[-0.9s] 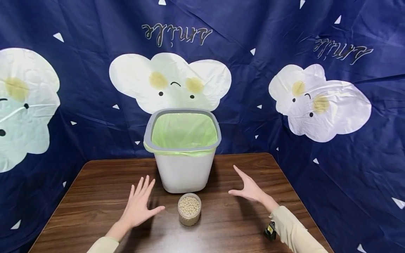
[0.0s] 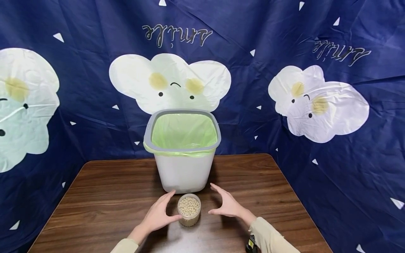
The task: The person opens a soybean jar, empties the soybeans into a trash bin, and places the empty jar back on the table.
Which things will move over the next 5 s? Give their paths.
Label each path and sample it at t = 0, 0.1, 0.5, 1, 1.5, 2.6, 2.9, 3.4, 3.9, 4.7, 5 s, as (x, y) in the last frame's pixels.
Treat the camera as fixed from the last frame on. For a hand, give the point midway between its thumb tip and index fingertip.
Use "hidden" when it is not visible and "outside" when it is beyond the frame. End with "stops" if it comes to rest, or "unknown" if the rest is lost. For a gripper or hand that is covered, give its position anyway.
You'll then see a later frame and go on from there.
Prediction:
clear plastic jar: (189, 211) (189, 211) (189, 211) (189, 211) (189, 211) (194, 192) (195, 189) (195, 191) (196, 188) (197, 186) (199, 194)
round translucent jar lid: (189, 206) (189, 206) (189, 206) (189, 206) (189, 206) (190, 185) (190, 182) (190, 184) (191, 182) (193, 180) (194, 186)
soybeans: (189, 209) (189, 209) (189, 209) (189, 209) (189, 209) (193, 191) (194, 188) (194, 189) (195, 187) (197, 184) (198, 192)
left hand: (173, 204) (174, 205) (177, 208) (178, 208) (178, 209) (178, 189) (178, 186) (178, 188) (180, 184) (182, 183) (181, 188)
right hand: (204, 199) (202, 201) (196, 207) (185, 211) (184, 212) (190, 191) (189, 188) (189, 189) (191, 186) (192, 184) (193, 191)

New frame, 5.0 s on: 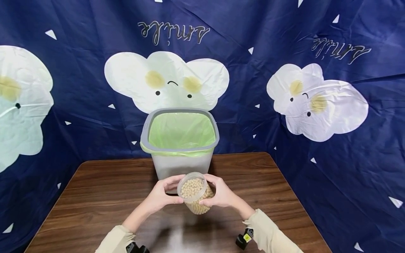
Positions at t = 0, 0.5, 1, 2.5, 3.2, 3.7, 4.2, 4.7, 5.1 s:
clear plastic jar: (197, 195) (196, 186) (194, 194) (195, 190) (195, 184) (197, 192) (195, 197) (194, 187) (195, 199)
round translucent jar lid: (192, 187) (191, 179) (189, 186) (193, 181) (191, 177) (194, 185) (193, 188) (191, 180) (191, 190)
soybeans: (196, 193) (195, 184) (193, 192) (194, 188) (194, 183) (196, 191) (195, 194) (194, 186) (193, 196)
right hand: (191, 191) (190, 183) (189, 190) (191, 186) (190, 182) (192, 191) (192, 192) (190, 185) (191, 194)

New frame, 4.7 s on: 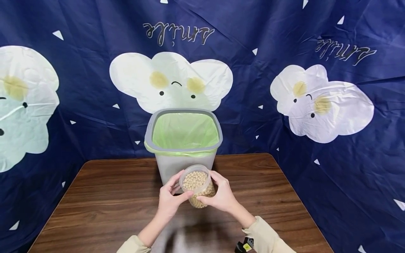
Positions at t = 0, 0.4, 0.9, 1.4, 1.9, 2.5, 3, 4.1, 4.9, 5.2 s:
clear plastic jar: (198, 187) (198, 199) (198, 188) (199, 185) (203, 187) (209, 187) (212, 189) (213, 191) (216, 194) (215, 195)
round translucent jar lid: (195, 180) (195, 189) (194, 180) (195, 178) (183, 172) (167, 179) (151, 191) (143, 212) stops
soybeans: (197, 186) (197, 196) (198, 186) (198, 183) (201, 185) (207, 185) (210, 186) (212, 188) (214, 190) (214, 191)
left hand: (183, 182) (182, 188) (182, 183) (182, 181) (171, 176) (154, 183) (139, 193) (131, 213) (129, 217) (129, 217)
right hand: (194, 185) (195, 194) (193, 185) (194, 183) (197, 186) (205, 186) (207, 188) (210, 190) (212, 192) (212, 193)

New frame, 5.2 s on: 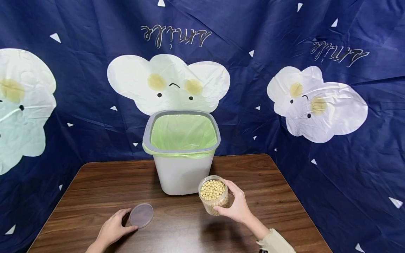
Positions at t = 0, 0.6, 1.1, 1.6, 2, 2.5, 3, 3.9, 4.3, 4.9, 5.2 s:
clear plastic jar: (214, 195) (216, 195) (218, 194) (219, 193) (223, 182) (230, 159) (233, 138) (225, 124) (225, 123) stops
soybeans: (213, 192) (215, 193) (218, 190) (218, 190) (222, 178) (229, 157) (232, 136) (224, 125) stops
left hand: (128, 220) (130, 217) (132, 174) (142, 146) unknown
right hand: (211, 193) (213, 194) (215, 192) (216, 191) (221, 181) (227, 159) (229, 137) (223, 124) (222, 122) stops

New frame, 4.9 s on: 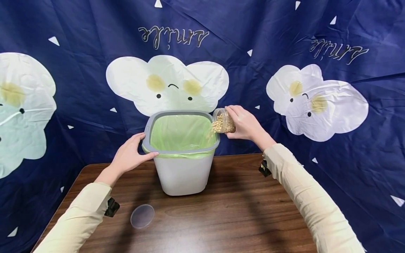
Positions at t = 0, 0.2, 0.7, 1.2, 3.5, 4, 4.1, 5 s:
clear plastic jar: (224, 121) (224, 121) (224, 120) (222, 119) (217, 117) (217, 116) (214, 118) (218, 121)
soybeans: (221, 125) (221, 125) (219, 126) (216, 127) (208, 135) hidden hidden hidden
right hand: (221, 120) (221, 120) (221, 119) (218, 118) (212, 118) (210, 118) (209, 118) (213, 124)

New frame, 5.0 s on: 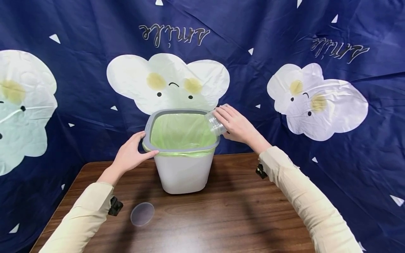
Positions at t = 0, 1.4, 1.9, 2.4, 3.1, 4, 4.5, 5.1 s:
clear plastic jar: (218, 120) (229, 132) (236, 137) (242, 150) (242, 170) (232, 189) (233, 192) (234, 195)
right hand: (213, 122) (226, 132) (234, 137) (240, 151) (238, 170) (228, 188) (229, 191) (232, 196)

